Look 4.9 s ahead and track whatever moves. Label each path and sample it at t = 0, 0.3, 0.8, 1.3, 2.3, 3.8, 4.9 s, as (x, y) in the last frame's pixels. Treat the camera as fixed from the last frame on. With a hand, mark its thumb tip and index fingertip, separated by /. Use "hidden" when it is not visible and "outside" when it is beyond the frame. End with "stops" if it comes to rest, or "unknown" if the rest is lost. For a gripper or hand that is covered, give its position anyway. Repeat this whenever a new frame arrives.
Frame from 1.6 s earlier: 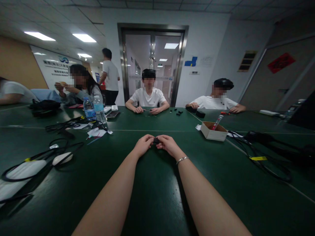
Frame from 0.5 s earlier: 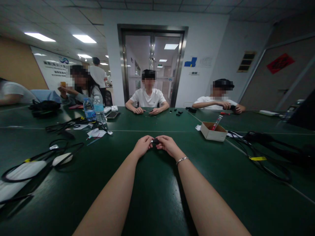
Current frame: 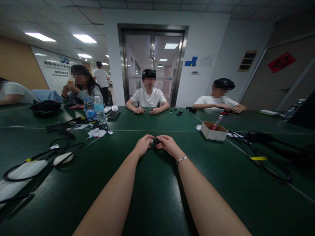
right hand: (157, 138)/(157, 138) (157, 138)/(157, 138) (157, 138)/(157, 138) (157, 138)/(157, 138) (155, 147)/(154, 141) unknown

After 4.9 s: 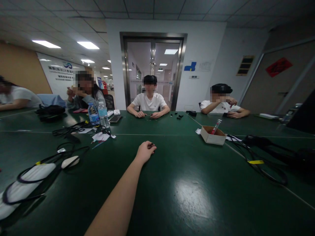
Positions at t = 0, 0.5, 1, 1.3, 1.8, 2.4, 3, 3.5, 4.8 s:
small black USB device: (151, 146) (151, 147) (152, 144) (154, 144) (157, 142) stops
left hand: (155, 147)/(155, 146) (155, 148)/(156, 147) (152, 142)/(150, 141) (154, 140)/(152, 139) (152, 140)/(152, 139) (154, 140)/(152, 141) (154, 141)/(152, 142) (154, 140)/(152, 143) (153, 140)/(152, 145)

